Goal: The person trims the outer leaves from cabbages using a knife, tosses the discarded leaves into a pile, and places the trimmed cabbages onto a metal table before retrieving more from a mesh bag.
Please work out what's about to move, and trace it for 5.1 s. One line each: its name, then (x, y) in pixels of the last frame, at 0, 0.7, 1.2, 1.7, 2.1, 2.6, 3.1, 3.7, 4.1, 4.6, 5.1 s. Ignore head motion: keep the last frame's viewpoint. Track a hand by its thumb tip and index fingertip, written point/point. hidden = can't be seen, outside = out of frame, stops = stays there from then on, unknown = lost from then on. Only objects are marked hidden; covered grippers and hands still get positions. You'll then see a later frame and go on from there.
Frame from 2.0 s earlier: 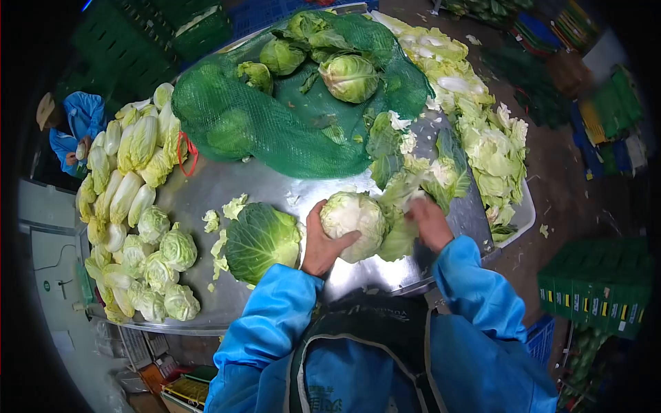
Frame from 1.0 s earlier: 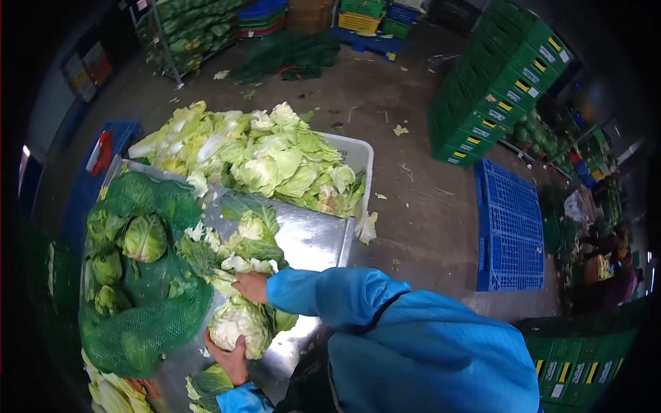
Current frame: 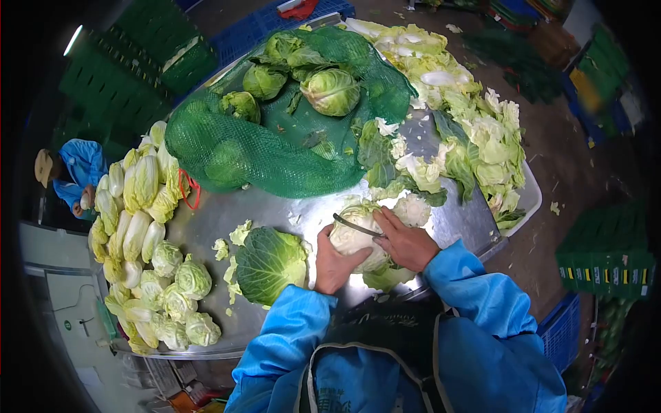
pale round cabbage: (358, 236) (349, 248) (354, 242) (354, 229) (367, 232) (365, 242) (377, 238) (361, 230) (363, 235) (360, 252) (331, 267)
curved knife: (359, 227) (356, 232) (354, 236) (358, 220) (365, 216) (375, 211) (370, 214) (364, 218) (360, 220) (377, 207) (391, 197)
left hand: (369, 250)/(334, 228) (357, 257)/(321, 234) (369, 254)/(326, 227) (368, 240)/(333, 217) (378, 248)/(345, 218) (376, 264)/(336, 225) (388, 261)/(348, 224) (371, 253)/(334, 218) (378, 260)/(341, 222) (369, 280)/(336, 231) (342, 290)/(307, 250)
right hand: (378, 241)/(380, 212) (410, 229)/(410, 215) (378, 246)/(378, 214) (377, 231)/(378, 207) (388, 206)/(390, 199) (385, 241)/(389, 218) (402, 225)/(405, 210) (397, 220)/(399, 196) (377, 229)/(377, 207) (372, 226)/(378, 208) (377, 205)/(389, 190)

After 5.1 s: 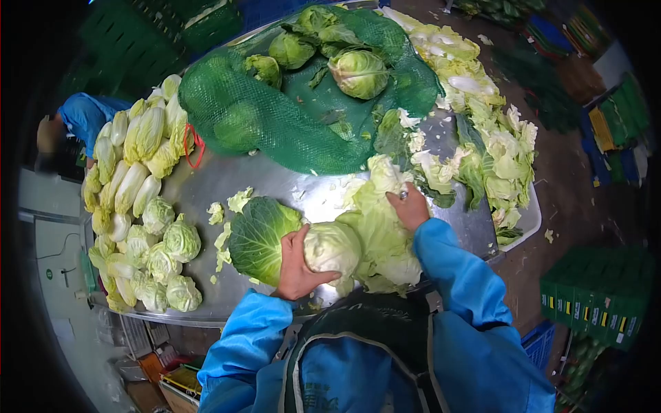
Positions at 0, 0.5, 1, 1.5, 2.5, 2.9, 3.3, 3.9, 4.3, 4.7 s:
pale round cabbage: (332, 250) (325, 248) (341, 227) (354, 221) (350, 225) (338, 229) (330, 224) (345, 250) (332, 234) (348, 231)
curved knife: (402, 190) (338, 218) (366, 223) (398, 228) (335, 212) (464, 173) (400, 187) (396, 186) (435, 188) (411, 199)
bunch of pale green cabbage leaves: (380, 229) (387, 216) (395, 213) (390, 204) stops
left hand: (338, 275)/(309, 229) (330, 257)/(305, 227) (319, 220)/(332, 214) (318, 213)/(355, 209) (325, 210)/(352, 211) (303, 226)/(339, 220) (287, 212)/(324, 199) (303, 261)/(333, 203) (303, 228)/(330, 205) (316, 243)/(349, 224)
right hand: (387, 195)/(401, 183) (343, 261)/(352, 228) (405, 196)/(409, 191) (381, 229)/(384, 201) (353, 224)/(356, 200) (446, 172)/(445, 176) (372, 233)/(373, 204) (379, 234)/(377, 210) (407, 212)/(405, 215) (386, 256)/(392, 209)

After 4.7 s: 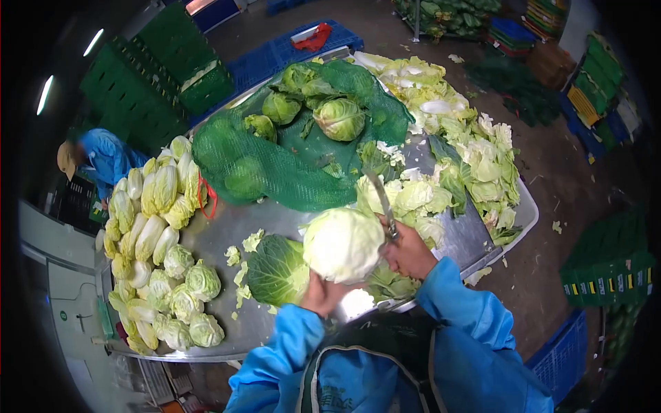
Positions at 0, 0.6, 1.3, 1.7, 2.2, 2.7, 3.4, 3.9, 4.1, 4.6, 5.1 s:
pale round cabbage: (344, 246) (349, 265) (352, 260) (310, 250) (289, 263) (265, 269) (169, 296) (145, 318) (143, 338) (160, 350) (164, 351)
curved knife: (385, 206) (349, 256) (382, 210) (408, 191) (374, 177) (301, 249) (319, 232) (354, 236) (354, 239) (356, 231) (345, 246)
left hand: (318, 257)/(345, 241) (325, 256)/(342, 253) (327, 250)/(343, 248) (278, 261)/(307, 242) (257, 274)/(284, 253) (232, 283)/(253, 262) (165, 301)/(154, 305) (140, 316)/(135, 324) (137, 335)/(137, 348) (148, 347)/(152, 358) (152, 352)/(157, 365)
right hand: (372, 253)/(374, 219) (368, 270)/(370, 246) (388, 218)/(383, 221) (388, 204)/(397, 185) (355, 205)/(366, 194) (291, 263)/(292, 248) (312, 240)/(318, 230) (351, 256)/(357, 254) (351, 254)/(356, 252) (358, 250)/(364, 248) (342, 259)/(347, 258)

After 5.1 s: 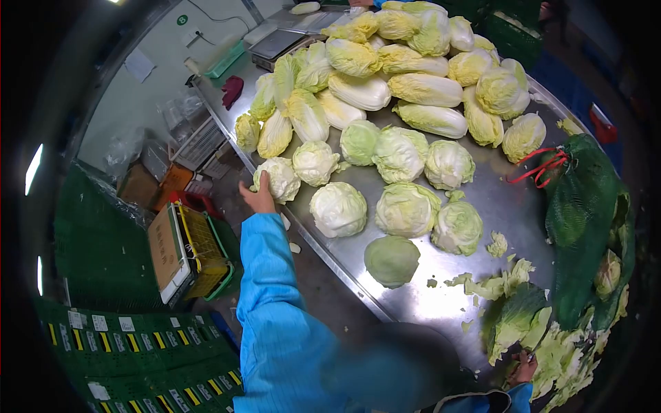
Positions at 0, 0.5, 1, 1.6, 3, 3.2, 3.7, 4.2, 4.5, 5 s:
curved knife: (535, 349) (529, 356) (532, 358) (538, 354) (535, 364) (549, 373) (566, 403) (593, 372) (603, 332) (567, 359)
green cabbage with pinkish stem: (607, 272) (607, 272) (607, 272) (607, 272) (607, 272) (607, 272) (607, 272) (608, 294) (590, 330) (546, 366)
large dark green cabbage leaf: (515, 319) (515, 319) (515, 319) (515, 319) (500, 317) (507, 352) (558, 397) outside stops
bunch of pale green cabbage leaves: (558, 356) (558, 356) (558, 356) (558, 356) (549, 362) (561, 363) (575, 371) stops
left hand: (265, 172)/(245, 181) (337, 172)/(329, 144) (393, 174)/(387, 142) (419, 208)/(423, 164) (506, 347)/(529, 320) (517, 376)/(540, 352) (605, 344)/(616, 323) (602, 306)/(617, 281) (580, 345)/(601, 312) (539, 381)/(566, 347)
right hand: (524, 351)/(524, 352) (519, 355)/(519, 356) (522, 359)/(522, 359) (524, 360)/(523, 360) (530, 365)/(525, 367) (546, 373)/(542, 374) (561, 404)/(560, 405) (582, 378)/(582, 377) (597, 338)/(603, 331) (561, 368)/(554, 368)

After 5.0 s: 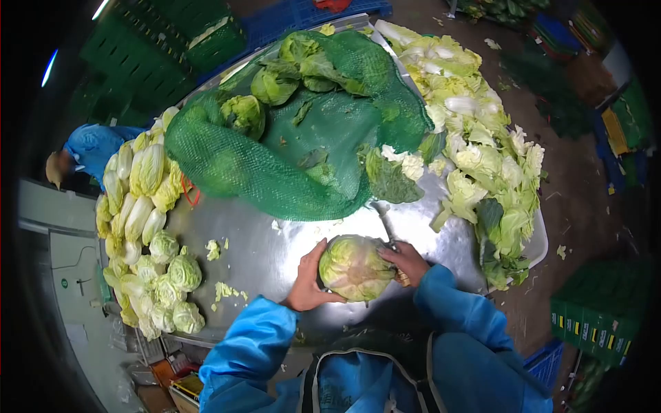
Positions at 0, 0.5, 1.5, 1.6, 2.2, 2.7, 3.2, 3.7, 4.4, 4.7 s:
curved knife: (387, 227) (404, 233) (398, 238) (397, 238) (390, 234) (384, 230) (352, 242) (356, 239) (397, 219) (429, 228)
green cabbage with pinkish stem: (356, 267) (364, 266) (362, 255) (348, 263) (332, 279) (316, 279) (332, 266) (348, 247) (349, 249) (333, 252)
left hand: (346, 296)/(326, 243) (370, 290)/(336, 246) (364, 264)/(339, 226) (343, 281)/(322, 240) (334, 287)/(305, 259) (306, 289)/(287, 260) (329, 273)/(285, 242) (358, 274)/(316, 236) (358, 275)/(326, 234) (339, 269)/(309, 241)
right hand: (382, 247)/(382, 251) (396, 262)/(407, 257) (394, 264)/(401, 250) (395, 267)/(399, 256) (344, 281)/(342, 251) (375, 231)/(380, 226) (344, 255)/(345, 235) (366, 262)/(376, 235) (400, 238)/(398, 237) (429, 244)/(431, 237)

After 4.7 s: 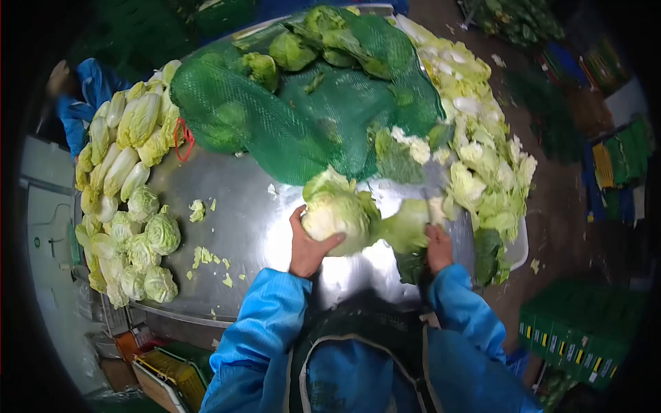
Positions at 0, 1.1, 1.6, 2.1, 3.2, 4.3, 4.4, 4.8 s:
curved knife: (429, 212) (441, 206) (396, 226) (365, 214) (373, 226) (402, 211) (404, 205) (416, 221)
green cabbage with pinkish stem: (337, 221) (352, 227) (344, 225) (362, 227) (371, 235) (371, 238) (375, 232) (379, 243)
left hand: (346, 237)/(312, 206) (359, 246)/(329, 203) (356, 241)/(320, 206) (375, 253)/(338, 203) (386, 264)/(349, 214) (381, 264)/(350, 216) (383, 257)/(353, 210) (378, 270)/(361, 216)
right hand: (428, 227)/(429, 222) (427, 223)/(436, 209) (382, 226)/(390, 216) (377, 232)/(385, 202) (390, 244)/(401, 215) (393, 226)/(399, 218) (397, 217)/(402, 213) (406, 222)/(414, 211)

